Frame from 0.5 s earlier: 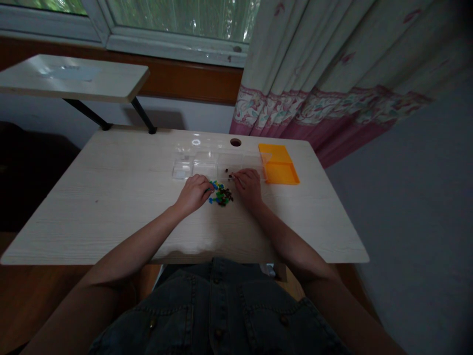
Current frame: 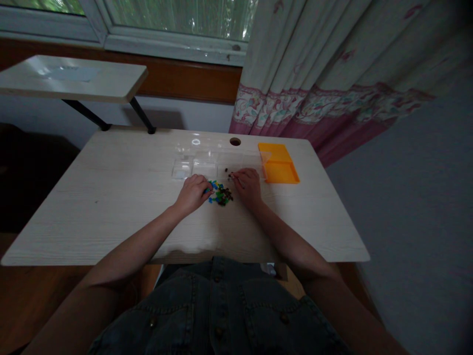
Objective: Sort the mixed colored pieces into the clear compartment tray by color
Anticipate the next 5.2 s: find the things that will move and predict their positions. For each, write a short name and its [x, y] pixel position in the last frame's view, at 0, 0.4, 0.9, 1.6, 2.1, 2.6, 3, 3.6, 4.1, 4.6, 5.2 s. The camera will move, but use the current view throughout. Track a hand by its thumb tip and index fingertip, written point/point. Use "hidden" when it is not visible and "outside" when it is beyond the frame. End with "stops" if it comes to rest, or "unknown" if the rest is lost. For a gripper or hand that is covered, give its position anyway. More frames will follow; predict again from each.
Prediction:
small brown piece: hidden hidden [212, 184] [216, 186] [235, 173] hidden hidden hidden hidden hidden hidden
small brown piece: hidden hidden hidden hidden hidden hidden hidden [214, 190] [215, 186] [216, 186] [236, 174]
left hand: [212, 193]/[211, 190] [213, 191]/[211, 190] [212, 185]/[210, 185] [215, 187]/[213, 183] [206, 180]/[208, 177] [218, 196]/[224, 188] [215, 194]/[219, 190] [215, 193]/[215, 190] [215, 187]/[214, 187] stops
right hand: [234, 177]/[231, 176] [234, 177]/[231, 176] [228, 183]/[224, 181] [218, 192]/[214, 188] [236, 173]/[235, 172] [236, 174]/[233, 170] [235, 175]/[233, 172] [234, 177]/[231, 175] [218, 192]/[215, 187] [220, 190]/[217, 189] [237, 175]/[235, 174]

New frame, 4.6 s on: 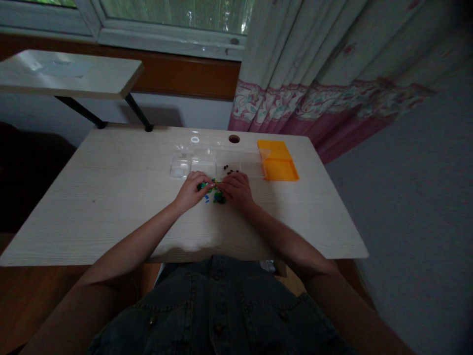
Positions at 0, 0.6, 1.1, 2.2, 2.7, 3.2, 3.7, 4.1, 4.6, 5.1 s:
small brown piece: [214, 184] [235, 172] hidden hidden hidden hidden hidden hidden hidden hidden
right hand: [219, 189]/[215, 187] [236, 173]/[234, 172] [226, 181]/[223, 178] [224, 181]/[223, 179] [233, 174]/[232, 171] [231, 175]/[230, 171] [231, 176]/[229, 171] [231, 176]/[229, 172] [221, 187]/[218, 182] [217, 189]/[214, 186]

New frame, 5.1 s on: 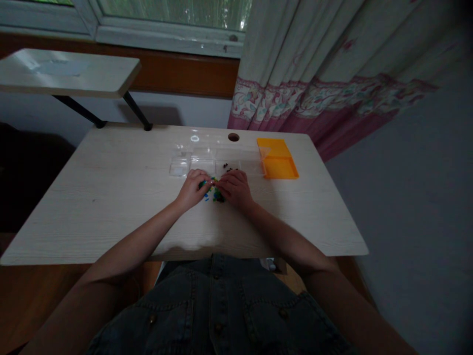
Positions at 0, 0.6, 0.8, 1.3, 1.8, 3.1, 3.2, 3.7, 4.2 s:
small brown piece: [214, 182] [234, 168] hidden hidden hidden hidden hidden hidden hidden
left hand: [213, 182]/[212, 183] [212, 182]/[214, 181] [213, 183]/[215, 181] [222, 201]/[224, 190] [220, 198]/[219, 193] [217, 197]/[213, 192] [218, 196]/[214, 192] [216, 193]/[214, 191] [212, 196]/[213, 194]
right hand: [217, 187]/[214, 185] [236, 169]/[235, 168] [237, 168]/[235, 168] [236, 169]/[234, 169] [235, 169]/[233, 170] [234, 171]/[232, 170] [234, 171]/[232, 170] [223, 188]/[221, 187] [220, 194]/[218, 193]

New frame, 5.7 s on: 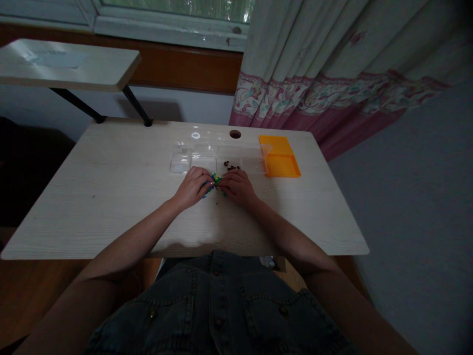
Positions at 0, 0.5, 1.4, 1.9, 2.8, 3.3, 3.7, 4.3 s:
small brown piece: [216, 184] [234, 168] hidden hidden hidden hidden hidden hidden
small brown piece: hidden hidden [215, 187] [216, 182] [217, 181] [232, 169] [236, 167] hidden
right hand: [220, 188]/[217, 186] [236, 170]/[235, 170] [236, 169]/[234, 168] [218, 188]/[214, 183] [219, 185]/[217, 183] [231, 171]/[231, 169] [236, 167]/[234, 166] [218, 186]/[215, 181]

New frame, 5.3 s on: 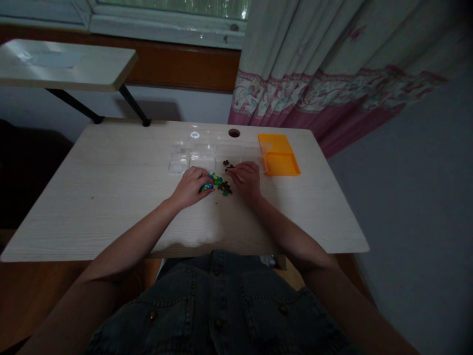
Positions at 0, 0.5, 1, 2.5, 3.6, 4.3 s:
small brown piece: hidden hidden hidden [213, 181] [223, 175] [235, 167]
left hand: [213, 190]/[213, 184] [212, 188]/[213, 185] [206, 188]/[213, 184] [213, 182]/[212, 181] [212, 179]/[214, 178] [218, 192]/[219, 187]
right hand: [228, 172]/[227, 171] [240, 165]/[236, 160] [240, 165]/[235, 160] [221, 184]/[217, 178] [224, 177]/[222, 176] [236, 165]/[234, 166]

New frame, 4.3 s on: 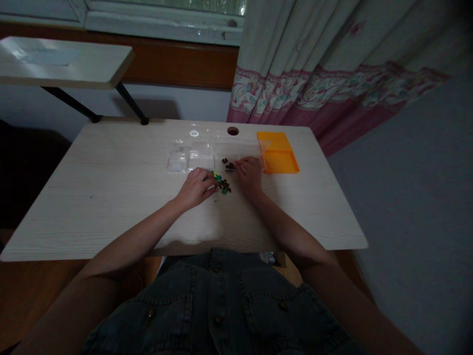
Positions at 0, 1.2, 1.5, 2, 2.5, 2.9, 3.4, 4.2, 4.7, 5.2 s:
small brown piece: [216, 186] [214, 179] [214, 178] [226, 168] [233, 162] hidden hidden hidden hidden hidden
small brown piece: hidden hidden hidden hidden hidden hidden [217, 189] [213, 178] [215, 179] [231, 165]
left hand: [217, 190]/[218, 185] [213, 180]/[211, 175] [213, 180]/[213, 176] [211, 179]/[214, 175] [217, 190]/[221, 186] [217, 191]/[219, 188] [218, 191]/[218, 189] [212, 178]/[210, 180] [214, 180]/[210, 183] [211, 181]/[215, 176]
right hand: [235, 163]/[233, 164] [216, 184]/[214, 179] [216, 183]/[213, 179] [227, 171]/[225, 168] [236, 164]/[233, 160] [233, 166]/[231, 161] [232, 166]/[230, 162] [216, 185]/[214, 179] [215, 186]/[212, 184] [232, 165]/[232, 164]

